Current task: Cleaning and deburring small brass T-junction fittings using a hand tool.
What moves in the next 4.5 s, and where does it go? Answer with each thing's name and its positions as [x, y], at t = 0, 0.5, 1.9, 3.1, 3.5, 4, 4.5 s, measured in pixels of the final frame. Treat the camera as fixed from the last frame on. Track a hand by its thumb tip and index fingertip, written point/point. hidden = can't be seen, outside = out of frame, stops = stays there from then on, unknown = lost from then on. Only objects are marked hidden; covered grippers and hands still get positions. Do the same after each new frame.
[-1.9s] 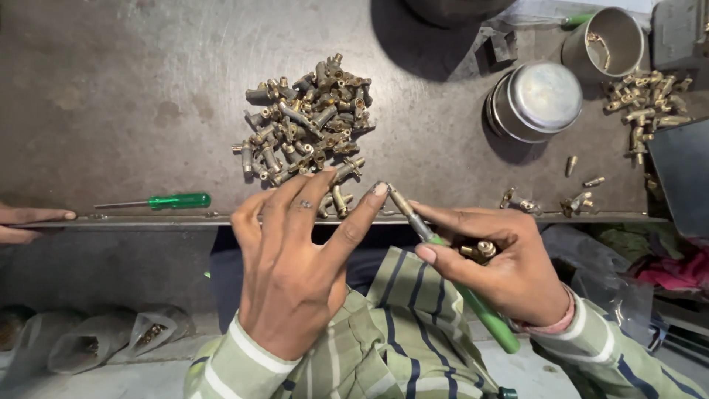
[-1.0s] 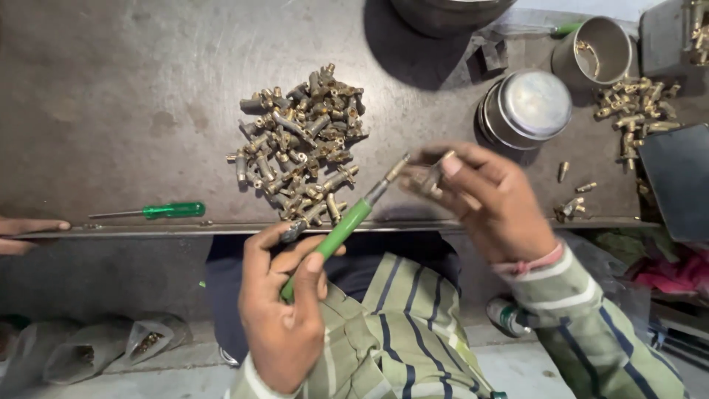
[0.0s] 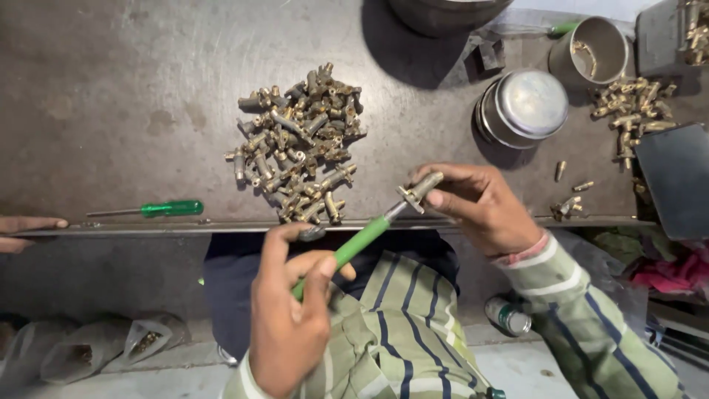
green-handled deburring tool: [354, 245] [369, 253] [427, 107] [295, 234] [340, 223] [331, 233] [342, 245]
brass T-fitting: [338, 176] [338, 176] hidden [366, 165] [394, 168] [388, 180] [379, 212]
left hand: [327, 263]/[312, 231] [353, 269]/[344, 245] [419, 148]/[384, 80] [283, 255]/[261, 225] [327, 242]/[314, 210] [320, 250]/[297, 218] [329, 259]/[325, 216]
right hand: [432, 194]/[417, 177] [436, 187]/[421, 181] [457, 161]/[433, 161] [381, 183]/[378, 155] [406, 181]/[403, 149] [402, 191]/[398, 173] [412, 223]/[389, 213]

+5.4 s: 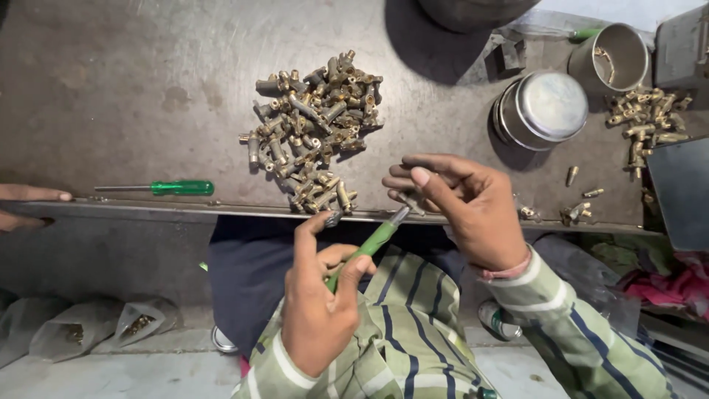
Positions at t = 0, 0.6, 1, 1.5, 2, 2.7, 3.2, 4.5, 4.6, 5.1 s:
green-handled deburring tool: [371, 245] [313, 260] [373, 245] [470, 269] [470, 280] [362, 216] [373, 222] [375, 242] [370, 225] [364, 236]
brass T-fitting: [414, 202] [354, 218] [434, 208] [481, 238] [484, 245] [430, 196] [436, 180] [427, 188] [424, 180] [428, 173]
left hand: [359, 257]/[332, 215] [306, 273]/[284, 246] [355, 252]/[336, 212] [372, 260]/[365, 196] [371, 253]/[385, 195] [357, 243]/[332, 205] [338, 249]/[345, 214] [348, 250]/[343, 218] [357, 241]/[347, 207] [350, 240]/[340, 209]
right hand: [420, 178]/[403, 165] [394, 192]/[384, 178] [445, 180]/[419, 165] [440, 234]/[423, 200] [439, 240]/[412, 213] [406, 195]/[390, 183] [455, 172]/[430, 150] [445, 178]/[428, 173] [445, 175]/[428, 171] [457, 162]/[437, 160]

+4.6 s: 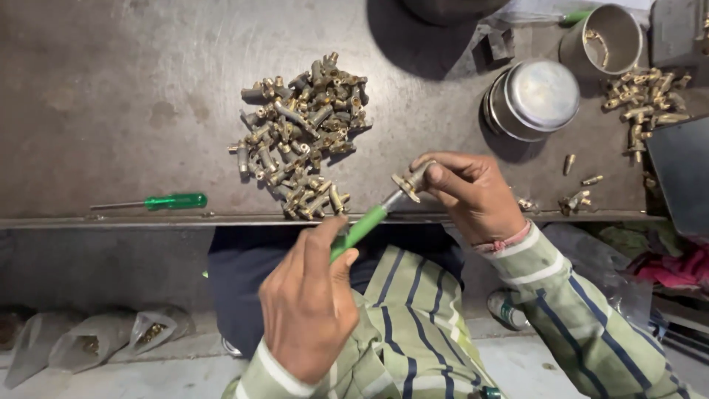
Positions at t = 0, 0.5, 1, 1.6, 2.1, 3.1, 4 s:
green-handled deburring tool: [357, 233] [351, 243] [346, 235] [327, 228] [280, 247] [316, 266] [373, 244]
brass T-fitting: [413, 181] [416, 174] [413, 181] [495, 32] hidden hidden hidden
brass T-fitting: [337, 199] [337, 199] [337, 199] [337, 199] [335, 204] [349, 222] hidden
left hand: [344, 249]/[332, 216] [338, 249]/[325, 218] [327, 255]/[321, 229] [319, 240]/[291, 204] [271, 260]/[241, 239] [307, 282]/[289, 243] [365, 249]/[338, 204]
right hand: [434, 175]/[417, 171] [445, 161]/[426, 160] [436, 172]/[408, 165] [537, 17]/[533, 27] [355, 217]/[342, 204] [358, 218]/[353, 208] [388, 223]/[367, 210]

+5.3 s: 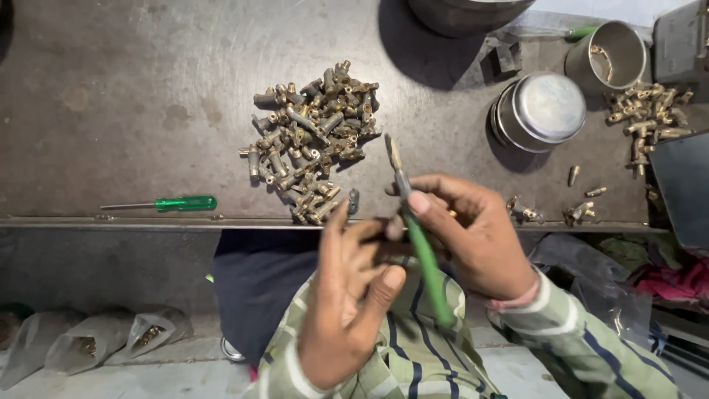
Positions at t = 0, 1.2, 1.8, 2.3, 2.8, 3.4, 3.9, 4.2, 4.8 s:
green-handled deburring tool: [421, 244] [347, 246] [373, 241] [367, 236] [359, 232] [426, 132] [259, 238] [256, 255] [364, 237]
brass T-fitting: [452, 215] [419, 195] [430, 184] [446, 168] [420, 194] hidden hidden hidden hidden
brass T-fitting: [323, 211] [323, 211] [323, 211] [323, 211] [323, 211] [323, 211] [323, 211] [314, 208] [410, 199]
left hand: [398, 273]/[355, 199] [327, 261]/[313, 219] [354, 245]/[343, 212] [356, 252]/[342, 220] [330, 256]/[333, 230] [399, 171]/[388, 99] [248, 254]/[213, 226] [247, 274]/[214, 246] [347, 265]/[355, 225]
right hand: [417, 202]/[394, 191] [446, 181]/[426, 157] [447, 182]/[433, 172] [467, 162]/[448, 154] [434, 188]/[421, 181] [474, 154]/[451, 151] [364, 206]/[357, 195] [347, 227]/[312, 217] [423, 201]/[405, 186]

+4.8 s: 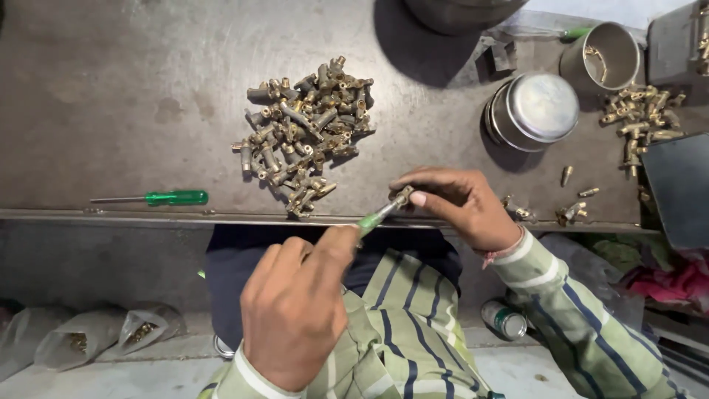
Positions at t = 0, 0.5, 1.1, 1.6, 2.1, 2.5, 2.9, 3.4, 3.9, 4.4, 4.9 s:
green-handled deburring tool: [354, 234] [299, 279] [376, 240] [462, 279] [471, 283] [419, 242] [340, 232] [353, 228] [348, 232] [373, 236] [358, 235]
brass T-fitting: [403, 197] [341, 233] [405, 238] [470, 242] [460, 227] [452, 214] [430, 169] [419, 186] [421, 181] [428, 180] [425, 173]
left hand: [337, 262]/[346, 221] [297, 285]/[274, 262] [363, 246]/[335, 204] [355, 257]/[363, 198] [361, 254]/[377, 195] [389, 264]/[351, 193] [317, 249]/[305, 221] [321, 253]/[321, 213] [327, 239]/[314, 197] [351, 244]/[343, 217] [349, 247]/[336, 211]
right hand: [416, 199]/[398, 184] [408, 175]/[384, 167] [408, 208]/[383, 200] [430, 242]/[407, 207] [440, 237]/[407, 215] [419, 204]/[396, 191] [453, 158]/[431, 148] [443, 178]/[424, 164] [437, 181]/[426, 170] [443, 175]/[432, 167] [448, 164]/[426, 152]

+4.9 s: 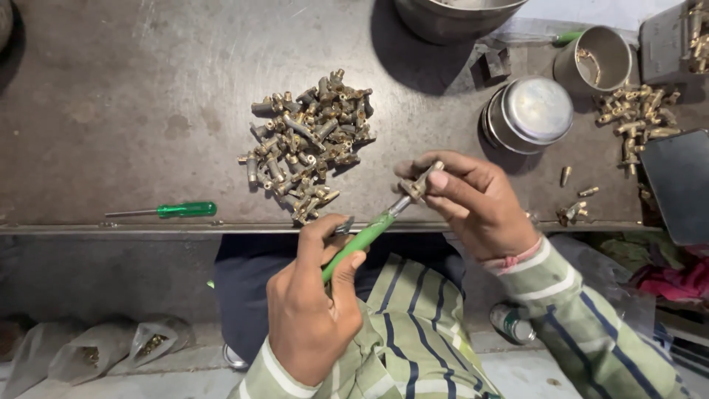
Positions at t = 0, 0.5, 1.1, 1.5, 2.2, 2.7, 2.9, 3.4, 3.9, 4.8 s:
green-handled deburring tool: [359, 243] [341, 246] [381, 175] [289, 234] [364, 234] [316, 268] [335, 267] [391, 249] [462, 287] [389, 232]
brass T-fitting: [421, 182] [413, 203] hidden hidden hidden hidden hidden hidden hidden hidden
brass T-fitting: hidden hidden hidden [372, 137] [407, 185] [356, 228] [380, 219] hidden hidden [435, 219]
left hand: [351, 255]/[337, 220] [327, 262]/[315, 224] [362, 192]/[347, 142] [279, 252]/[254, 220] [359, 248]/[352, 213] [307, 283]/[296, 257] [329, 271]/[313, 241] [385, 259]/[354, 211] [345, 255]/[373, 198] [385, 262]/[347, 211]
right hand: [444, 172]/[424, 161] [430, 202]/[416, 187] [448, 174]/[437, 168] [376, 148]/[378, 131] [413, 205]/[415, 195] [408, 200]/[395, 182] [387, 220]/[378, 200] [409, 228]/[384, 216] [430, 247]/[406, 219] [407, 209]/[394, 200]

